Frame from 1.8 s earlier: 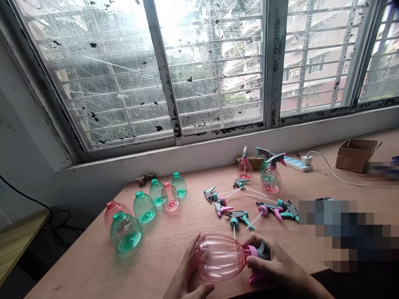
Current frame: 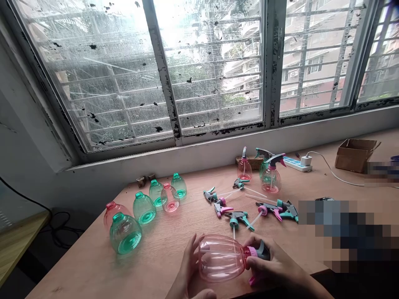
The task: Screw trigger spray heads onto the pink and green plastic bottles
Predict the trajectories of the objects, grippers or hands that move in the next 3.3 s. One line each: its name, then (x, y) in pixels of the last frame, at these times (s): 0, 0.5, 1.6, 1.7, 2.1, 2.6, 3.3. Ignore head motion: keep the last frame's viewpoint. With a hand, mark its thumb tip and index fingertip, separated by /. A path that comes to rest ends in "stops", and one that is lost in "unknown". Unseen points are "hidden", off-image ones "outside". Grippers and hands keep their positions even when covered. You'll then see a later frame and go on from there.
left hand: (209, 295)/(197, 236) (210, 287)/(199, 237) (208, 289)/(200, 239) (208, 288)/(198, 239) (203, 286)/(201, 238) (207, 290)/(200, 240) (208, 293)/(204, 236)

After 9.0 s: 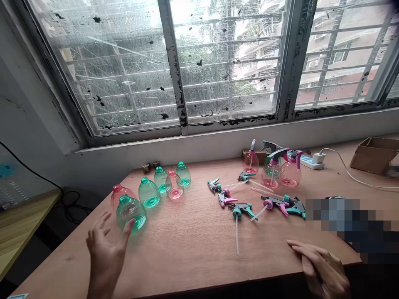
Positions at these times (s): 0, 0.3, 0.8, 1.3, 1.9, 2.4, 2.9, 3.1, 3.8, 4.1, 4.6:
green plastic bottle: (131, 214) (158, 224) (206, 240) (203, 237) (196, 231) (199, 230) (190, 225) (199, 230) (212, 237) (214, 238) (218, 240)
teal and gray trigger spray head: (241, 209) (241, 209) (241, 209) (236, 215) (275, 201) (267, 206) (265, 209) (253, 216) (252, 238) (255, 241) (257, 242)
right hand: (303, 258)/(292, 250) (296, 258)/(287, 248) (278, 234)/(251, 218) (235, 221)/(235, 207) (265, 206)/(278, 189) (262, 210)/(270, 193) (268, 214)/(269, 201) (256, 220)/(252, 205) (241, 247)/(238, 231) (245, 249)/(238, 236) (243, 246)/(243, 238)

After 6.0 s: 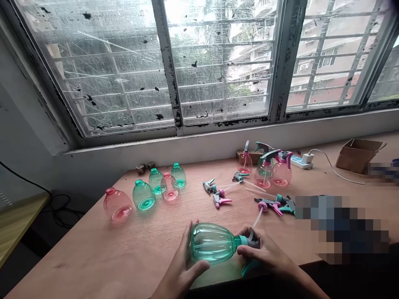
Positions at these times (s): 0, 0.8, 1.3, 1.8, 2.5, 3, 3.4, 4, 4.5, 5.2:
left hand: (208, 260)/(194, 219) (208, 264)/(191, 220) (209, 266)/(194, 223) (208, 262)/(194, 220) (209, 269)/(192, 221) stops

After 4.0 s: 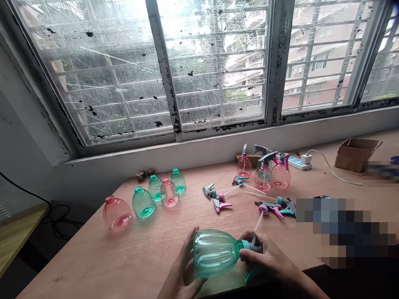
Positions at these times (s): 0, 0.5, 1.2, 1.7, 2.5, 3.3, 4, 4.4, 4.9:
left hand: (207, 275)/(196, 229) (208, 276)/(195, 229) (208, 276)/(194, 229) (212, 286)/(196, 229) (207, 278)/(195, 229) (210, 278)/(197, 229) (207, 275)/(194, 229) (208, 273)/(195, 228) (205, 271)/(198, 231)

